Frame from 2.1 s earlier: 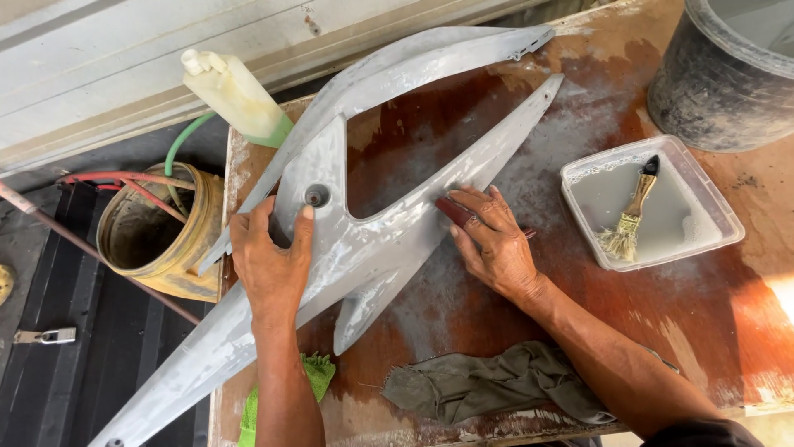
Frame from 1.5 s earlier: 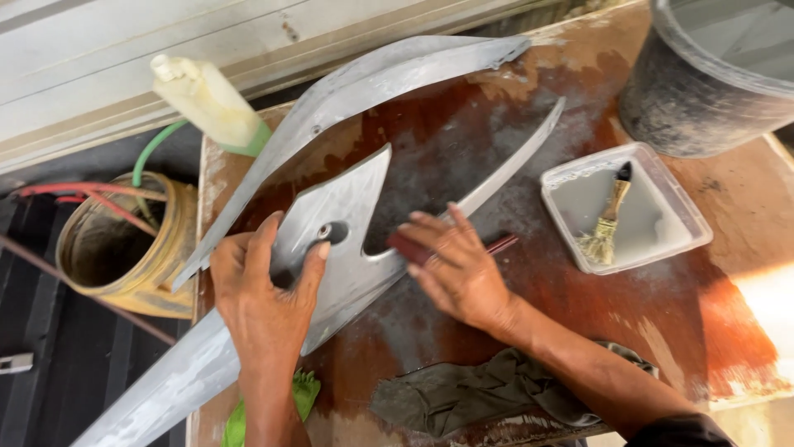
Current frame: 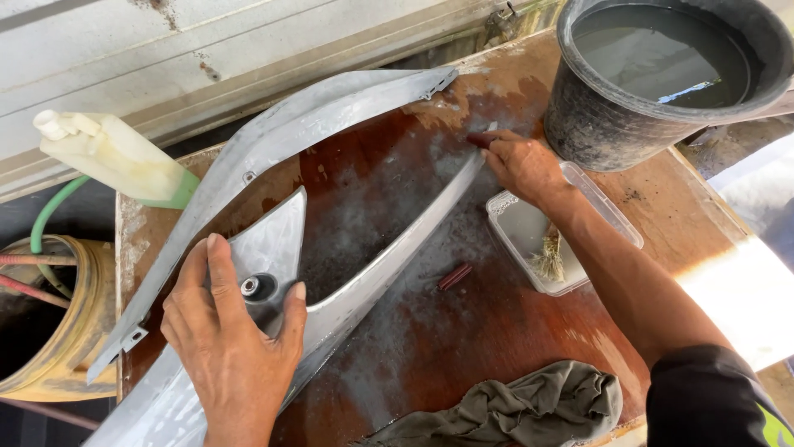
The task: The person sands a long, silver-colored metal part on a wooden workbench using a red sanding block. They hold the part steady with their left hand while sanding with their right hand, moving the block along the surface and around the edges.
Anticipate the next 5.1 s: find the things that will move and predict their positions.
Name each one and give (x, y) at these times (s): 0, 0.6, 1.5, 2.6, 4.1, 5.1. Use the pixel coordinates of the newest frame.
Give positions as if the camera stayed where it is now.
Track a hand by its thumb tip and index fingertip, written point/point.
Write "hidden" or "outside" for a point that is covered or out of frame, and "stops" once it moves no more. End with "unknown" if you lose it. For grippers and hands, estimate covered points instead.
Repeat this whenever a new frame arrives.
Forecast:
long silver forked fairing panel: (288, 341) (272, 332) (235, 323) (242, 338) (243, 338) (260, 326)
dark red sanding block: (484, 142) (487, 131) (320, 287) (355, 279) (327, 291) (356, 230)
left hand: (298, 292)/(218, 239) (289, 270)/(214, 226) (283, 261)/(207, 221) (279, 250)/(202, 214) (277, 251)/(197, 214) (261, 234)/(195, 203)
right hand: (490, 154)/(478, 152) (491, 145)/(499, 149) (322, 308)/(312, 290) (354, 296)/(343, 278) (332, 308)/(312, 286) (350, 247)/(355, 238)

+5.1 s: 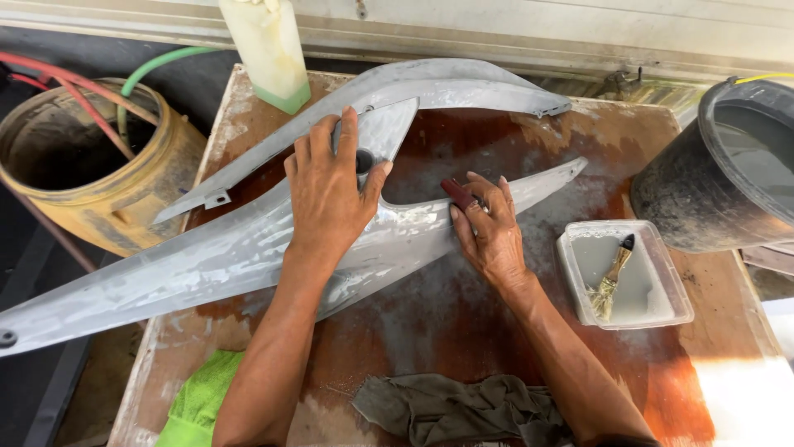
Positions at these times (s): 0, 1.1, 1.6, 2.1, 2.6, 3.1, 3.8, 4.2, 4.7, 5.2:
long silver forked fairing panel: (354, 242) (363, 272) stops
dark red sanding block: (459, 195) (455, 208) (432, 216) (405, 225) (397, 227) (376, 229) (406, 232) (409, 233) (423, 231) (450, 226)
left hand: (389, 164)/(351, 114) (378, 194)/(349, 183) (368, 211)/(347, 194) (357, 225)/(345, 204) stops
right hand: (449, 207)/(453, 202) (451, 222)/(461, 229) (423, 237)/(437, 238) (406, 237)/(415, 246) (398, 240)/(403, 241) (377, 240)/(383, 240) (406, 247)/(413, 252) (411, 247)/(419, 255) (422, 246)/(427, 250) (451, 239)/(454, 250)

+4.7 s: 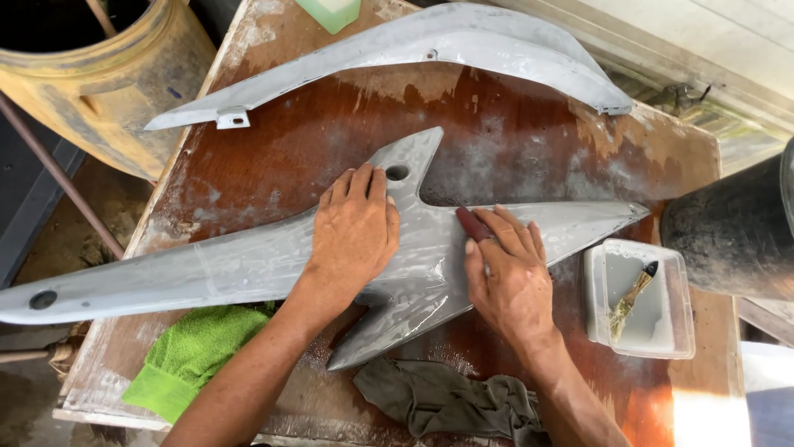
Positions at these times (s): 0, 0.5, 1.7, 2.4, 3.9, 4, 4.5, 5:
long silver forked fairing panel: (380, 251) (385, 251) (410, 248) (415, 255) stops
dark red sanding block: (473, 225) (497, 223) (558, 211) (551, 212) (541, 225) (512, 233) (514, 234) (526, 230)
left hand: (389, 200)/(380, 172) (388, 202)/(379, 174) (423, 213)/(431, 181) (449, 259)/(447, 214) (449, 258)/(445, 214) (450, 257)/(446, 213) (449, 257)/(448, 212) (450, 252)/(451, 210)
right hand: (470, 242)/(469, 245) (496, 238)/(492, 249) (557, 223)/(545, 232) (546, 226)/(537, 220) (536, 238)/(531, 225) (509, 252)/(504, 236) (513, 247)/(505, 247) (522, 240)/(514, 247)

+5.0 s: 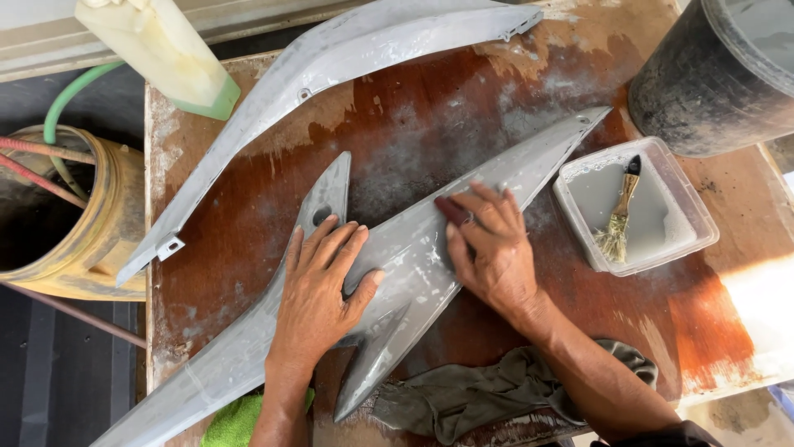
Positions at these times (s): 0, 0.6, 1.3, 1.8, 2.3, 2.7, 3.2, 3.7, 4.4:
dark red sanding block: (453, 211) (412, 246) (337, 211) (335, 198) (336, 224) (339, 232) (338, 185) (339, 165) (329, 171)
left hand: (379, 273)/(365, 231) (350, 253)/(328, 217) (334, 252)/(312, 218) (334, 255)/(313, 226) (334, 254)/(310, 228) (333, 254)/(312, 230) (329, 255)/(301, 224) stops
right hand: (450, 225)/(452, 231) (411, 261)/(411, 253) (345, 226)/(357, 228) (342, 215)/(362, 218) (349, 236)/(350, 237) (351, 241)/(354, 242) (348, 200)/(363, 207) (343, 180)/(363, 184) (330, 182)/(351, 192)

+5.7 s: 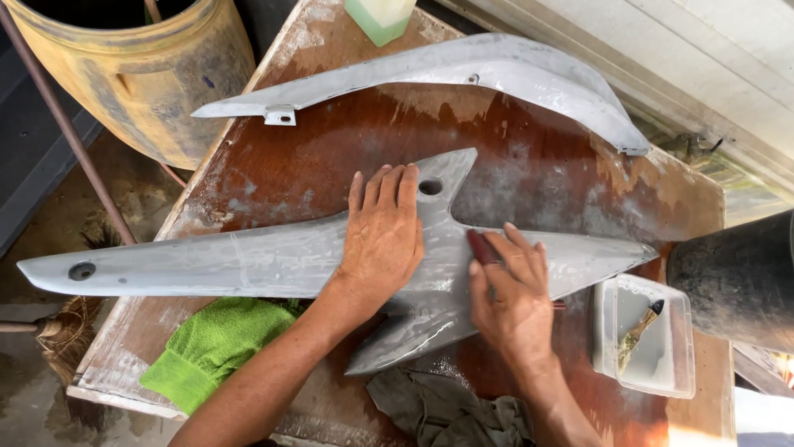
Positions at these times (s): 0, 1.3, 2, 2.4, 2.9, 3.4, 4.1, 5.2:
long silver forked fairing panel: (404, 257) (410, 254) (415, 255) (426, 253) (427, 254) (429, 254) (428, 253) (423, 250)
dark red sanding block: (481, 247) (474, 233) (459, 242) (491, 261) (509, 261) (541, 264) (480, 310) (457, 321)
left hand: (410, 216)/(412, 165) (416, 210)/(428, 172) (421, 207)/(430, 173) (466, 248)/(469, 216) (476, 242)/(488, 215) (478, 248)/(490, 216) stops
right hand: (477, 264)/(474, 264) (472, 247)/(469, 253) (456, 258)/(453, 263) (480, 275)/(481, 271) (503, 273)/(503, 262) (530, 274)/(534, 260) (474, 318)/(470, 316) (448, 331)/(451, 313)

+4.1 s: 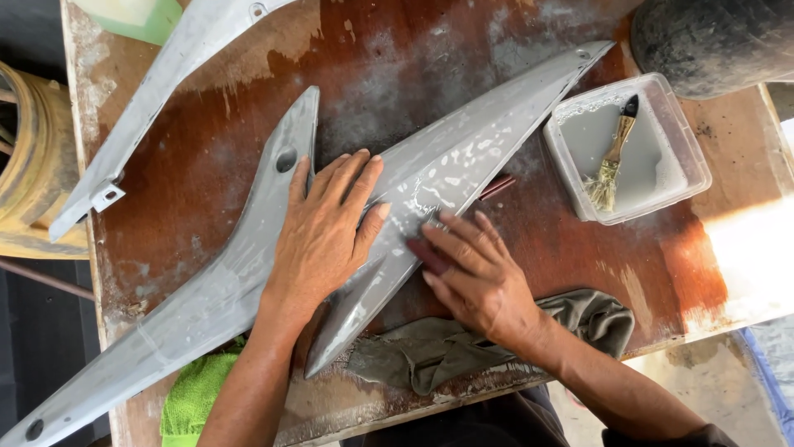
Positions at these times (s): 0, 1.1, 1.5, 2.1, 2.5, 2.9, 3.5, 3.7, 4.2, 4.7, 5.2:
dark red sanding block: (428, 255) (409, 278) (393, 299) (379, 322) (361, 340) (346, 352) (376, 317) (346, 347) (321, 359) (332, 336) (342, 318)
left hand: (384, 205)/(377, 160) (381, 200)/(382, 161) (381, 200)/(381, 160) (377, 196)/(374, 162) (379, 195)/(378, 163) (379, 194)/(378, 162) (373, 188)/(372, 162) (373, 187)/(372, 160) (370, 185)/(367, 158) (368, 185)/(364, 155) (360, 182)/(359, 156)
right hand: (420, 269)/(424, 264) (403, 294)/(400, 273) (393, 313)/(388, 297) (391, 328)/(367, 324) (371, 348)/(346, 341) (362, 369)/(334, 352) (389, 328)/(373, 320) (359, 356)/(328, 350) (334, 371)/(305, 357) (354, 338)/(327, 339) (363, 326)/(338, 322)

